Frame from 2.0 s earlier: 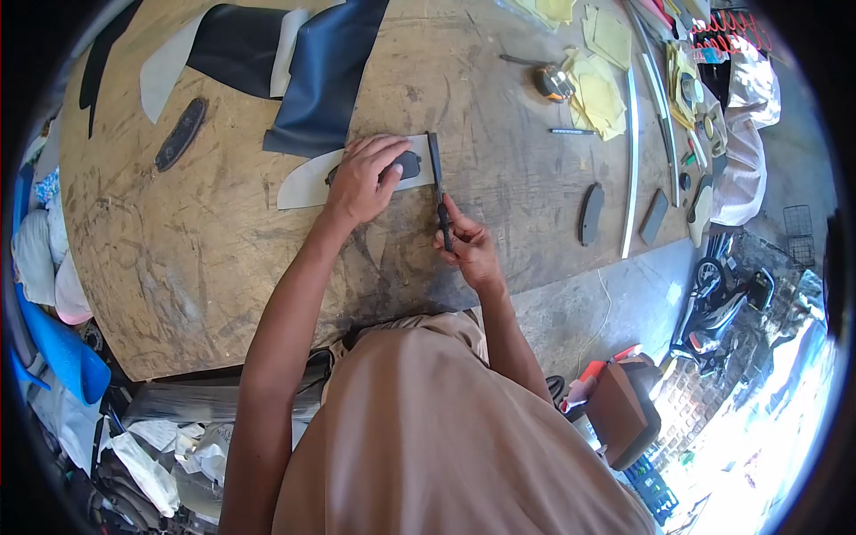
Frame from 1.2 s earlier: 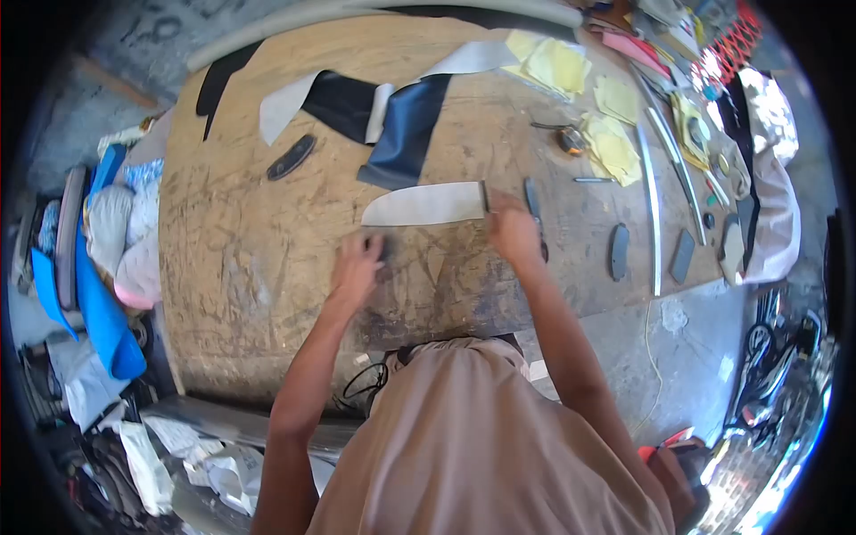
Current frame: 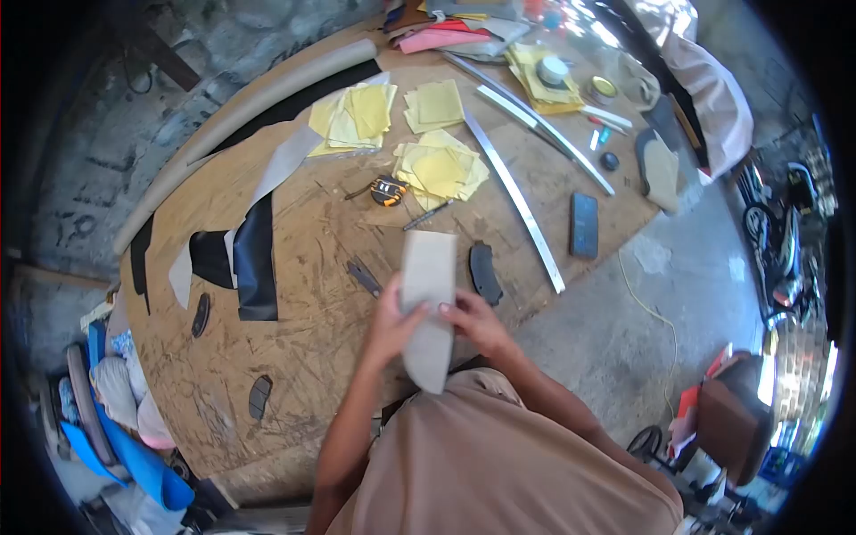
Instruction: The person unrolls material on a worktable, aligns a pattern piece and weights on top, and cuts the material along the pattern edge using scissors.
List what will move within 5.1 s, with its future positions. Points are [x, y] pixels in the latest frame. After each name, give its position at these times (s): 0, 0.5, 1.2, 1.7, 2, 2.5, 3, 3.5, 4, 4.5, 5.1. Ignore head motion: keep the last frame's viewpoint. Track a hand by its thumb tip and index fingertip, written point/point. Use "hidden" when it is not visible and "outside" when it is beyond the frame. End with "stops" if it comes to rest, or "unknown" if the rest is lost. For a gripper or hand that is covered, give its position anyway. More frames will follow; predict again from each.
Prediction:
black-handled scissors: [365, 278] [375, 291] [369, 287] [377, 295] stops
small grey curved vinyl piece: [428, 305] [560, 197] [549, 194] stops
long black vinyl strip with grey backing: [257, 241] [257, 241] [257, 250] [292, 312] [291, 327] [293, 372] [326, 401] [335, 378] [389, 324] [391, 160] hidden
left hand: [428, 303]/[417, 274] [398, 312]/[376, 300] [240, 296]/[230, 292] [283, 361]/[260, 346] [302, 423]/[301, 408] [244, 449]/[248, 432] [283, 441]/[268, 423] [307, 423]/[291, 419] [339, 348]/[330, 342] [397, 323]/[398, 323] [391, 276]/[391, 279]
right hand: [438, 312]/[435, 301] [554, 174]/[553, 145] [381, 334]/[367, 317] [329, 347]/[330, 326] [274, 348]/[291, 355] [324, 301]/[325, 285] [384, 364]/[390, 357] [332, 404]/[328, 370] [418, 317]/[404, 304] [409, 70]/[403, 69] [467, 49]/[465, 46]

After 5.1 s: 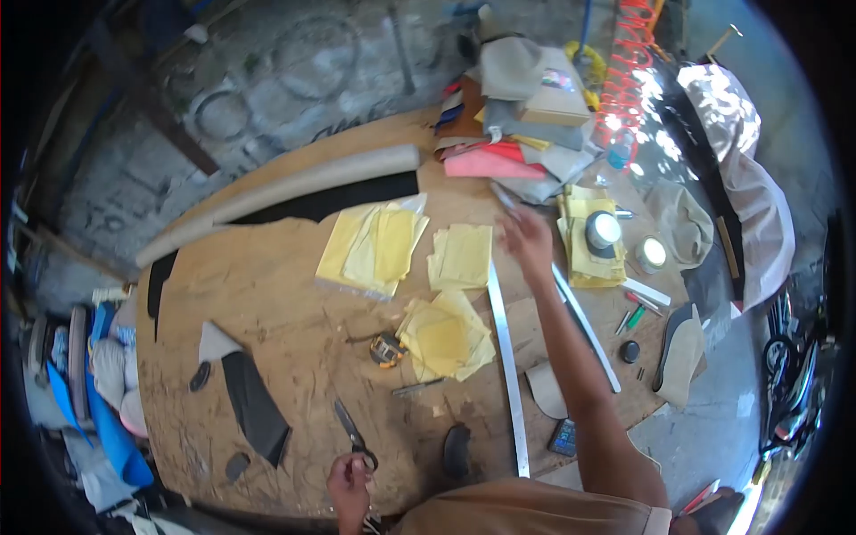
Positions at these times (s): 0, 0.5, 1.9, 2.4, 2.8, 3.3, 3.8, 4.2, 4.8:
loose stack of rounded yellow patterns: [444, 336] [444, 336] [463, 268] [460, 247] [388, 215] [374, 233] [437, 236] [542, 235] [542, 244]
small stack of square yellow patterns: [460, 255] [460, 255] [460, 255] [460, 255] [390, 226] hidden hidden hidden hidden
large yellow pattern stack with plastic sleeve: [372, 246] [372, 246] [372, 246] [372, 246] [372, 246] [358, 253] [438, 248] [536, 248] [531, 248]
dark pen: [417, 387] [417, 387] [420, 411] [418, 412] [418, 411] [421, 411] [422, 411] [423, 411] [396, 439]
left hand: [358, 461]/[359, 459] [361, 482]/[361, 475] [402, 415]/[404, 404] [402, 417]/[403, 404] [402, 418]/[403, 404] [403, 416]/[405, 403] [403, 415]/[405, 403] [402, 416]/[405, 404] [395, 456]/[393, 444]
right hand: [506, 222]/[507, 212] [503, 417]/[503, 409] [465, 270]/[484, 258] [459, 250]/[465, 229] [381, 214]/[391, 208] [395, 241]/[408, 241] [458, 240]/[460, 225] [564, 233]/[571, 214] [510, 398]/[521, 384]

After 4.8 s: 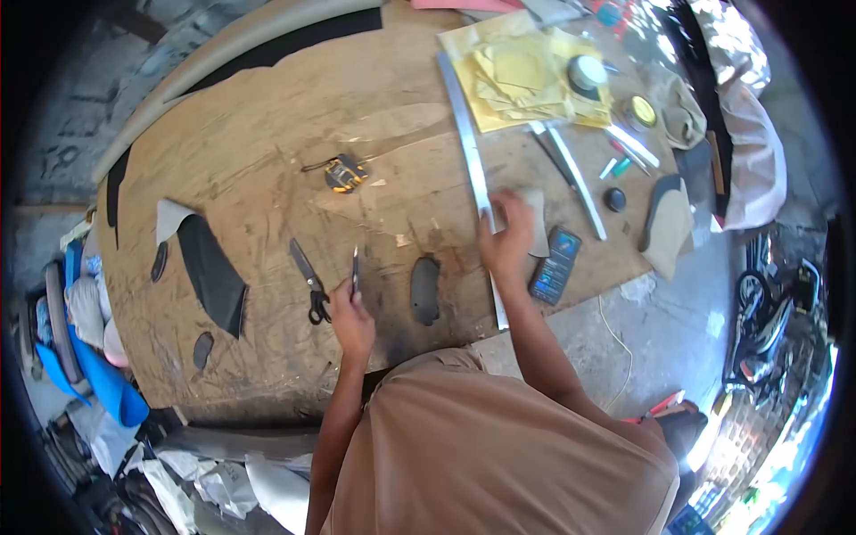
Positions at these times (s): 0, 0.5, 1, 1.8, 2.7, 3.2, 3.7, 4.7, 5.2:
small grey curved vinyl piece: [534, 221] [518, 215] [648, 190] [636, 198] stops
dark brake pad weight: [202, 350] [202, 350] [202, 350] [202, 350] [174, 305] [161, 264] [177, 301] [474, 154] [487, 161]
dark brake pad weight: [159, 261] [159, 261] [159, 261] [159, 261] [159, 261] [163, 250] [183, 317] [471, 141] [481, 150]
dark brake pad weight: [425, 290] [425, 290] [425, 290] [425, 290] [423, 288] [442, 239] [479, 207] [494, 188] [495, 188]
dark pen: [354, 273] [368, 293] [505, 204] [524, 181] stops
black smartphone: [555, 265] [555, 265] [555, 265] [559, 258] [567, 248] stops
left hand: [355, 294]/[351, 280] [373, 314]/[366, 299] [510, 221]/[501, 212] [305, 290]/[298, 290] [178, 318]/[163, 305] [163, 274]/[153, 259] [184, 309]/[175, 306] [499, 154]/[475, 154] [498, 166]/[466, 175]
right hand: [485, 213]/[496, 195] [525, 195]/[532, 184] [675, 199]/[681, 188] [549, 290]/[585, 268] [406, 320]/[421, 299] [431, 276]/[438, 250] [467, 233]/[477, 215] [497, 211]/[521, 185] [491, 218]/[530, 194]

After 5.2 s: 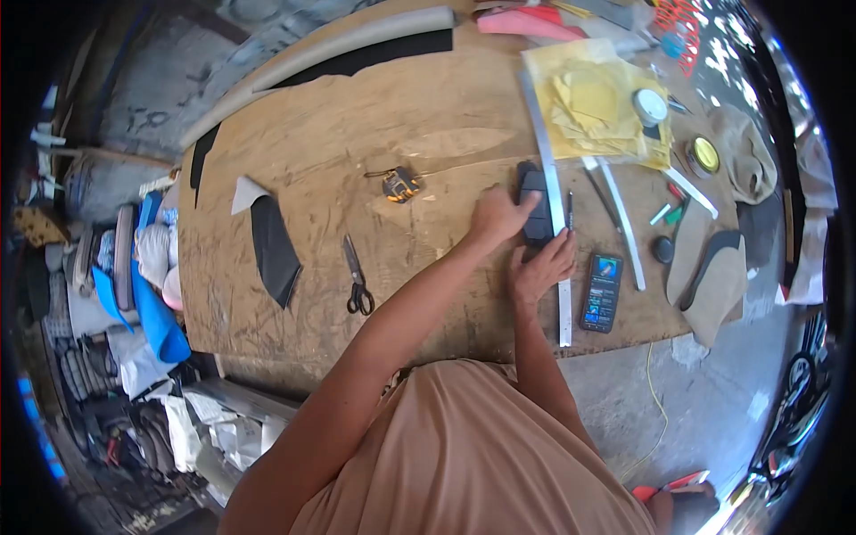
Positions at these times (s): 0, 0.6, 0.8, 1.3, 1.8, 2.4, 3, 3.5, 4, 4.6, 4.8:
black-handled scissors: [357, 278] [387, 272] [451, 246] [586, 199] [578, 198] [578, 198] [578, 198] [578, 198] [578, 198] hidden hidden
curved black and grey vinyl pattern piece: [272, 246] [272, 246] [272, 246] [272, 246] [272, 246] [282, 243] [345, 314] [574, 47] [568, 87] stops
orange and black tape measure: [401, 183] [405, 177] [460, 162] [610, 184] [601, 196] [601, 196] [601, 196] [601, 196] [601, 196] hidden hidden
long roll of black vinyl with grey backing: [305, 56] [305, 56] [305, 56] [305, 56] [305, 56] [305, 56] [305, 56] [305, 56] [305, 56] [305, 56] [292, 69]
left hand: [535, 198]/[507, 202] [396, 281]/[382, 278] [464, 258]/[446, 251] [584, 201]/[578, 196] [359, 251]/[354, 248] [260, 236]/[260, 217] [301, 282]/[298, 262] [308, 300]/[293, 279] [245, 278]/[235, 265] [208, 192]/[199, 187] [202, 167]/[193, 167]
right hand: [525, 248]/[565, 229] [392, 194]/[392, 172] [447, 167]/[465, 145] [597, 189]/[618, 175] [522, 209]/[537, 189] [372, 310]/[375, 287] [330, 299]/[331, 278] [608, 97]/[616, 101] [393, 233]/[394, 212] [308, 116]/[293, 95] [326, 59]/[299, 44]

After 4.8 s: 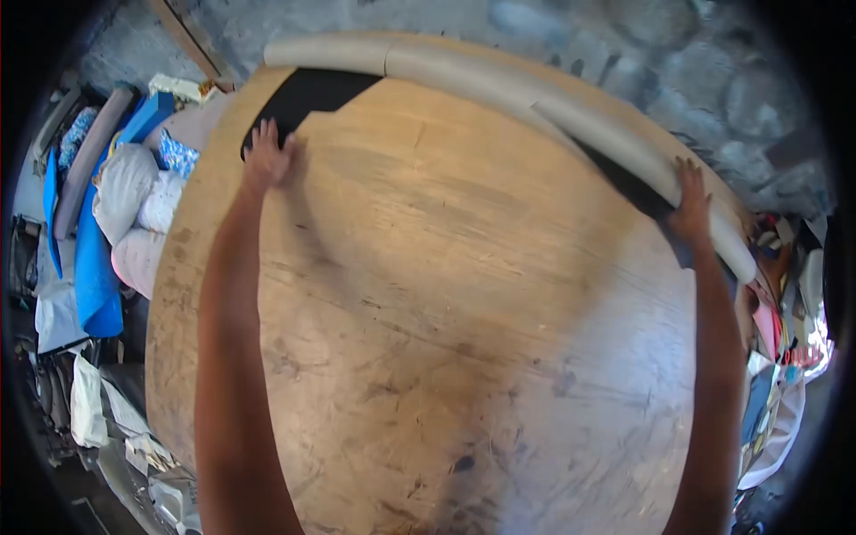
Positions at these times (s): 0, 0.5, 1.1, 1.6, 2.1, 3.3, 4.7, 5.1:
long roll of black vinyl with grey backing: [535, 100] [500, 184] [432, 357] [473, 207] [465, 164] [545, 105] stops
left hand: [293, 136]/[270, 119] [241, 270]/[218, 250] [361, 510]/[349, 473] [516, 264]/[505, 202] [237, 348]/[210, 325] [215, 368]/[187, 348] outside/[570, 528] outside
right hand: [676, 210]/[679, 158] [670, 274]/[666, 242] [606, 453]/[607, 425] [601, 429]/[616, 407] [667, 279]/[674, 231] [570, 490]/[583, 473] [740, 456]/[740, 450] [765, 433]/[768, 427]

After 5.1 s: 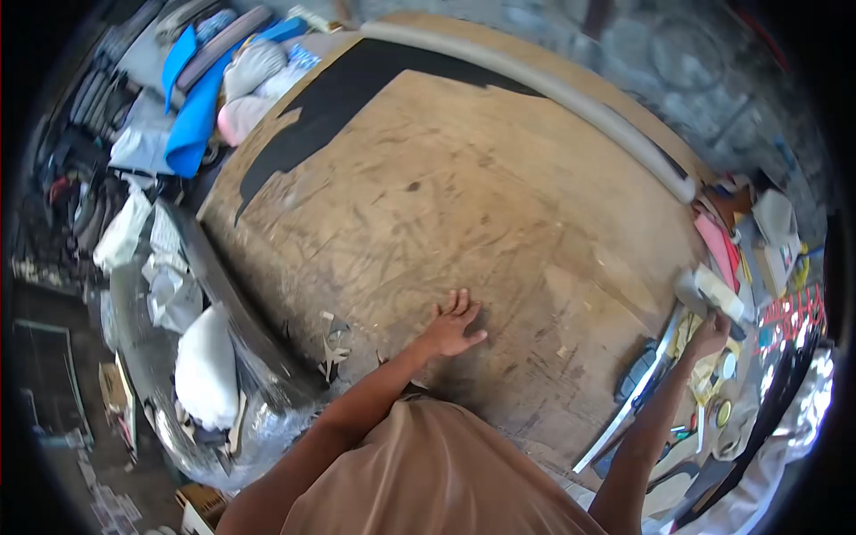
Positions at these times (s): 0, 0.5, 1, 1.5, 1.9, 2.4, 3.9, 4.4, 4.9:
curved black and grey vinyl pattern piece: [712, 294] [417, 254] [434, 241] [283, 137] [328, 120] [335, 119] [331, 117] [329, 118] [338, 127]
left hand: [485, 334]/[476, 303] [292, 300]/[296, 290] [239, 281]/[245, 275] [260, 170]/[266, 141] [284, 146]/[284, 144] [293, 139]/[286, 133] [278, 154]/[282, 140] [276, 154]/[280, 140] unknown
right hand: [712, 314]/[715, 308] [376, 284]/[386, 246] [414, 284]/[409, 257] [223, 103]/[226, 103] [339, 57]/[338, 46] [335, 98]/[343, 85] [335, 119]/[342, 105] stops

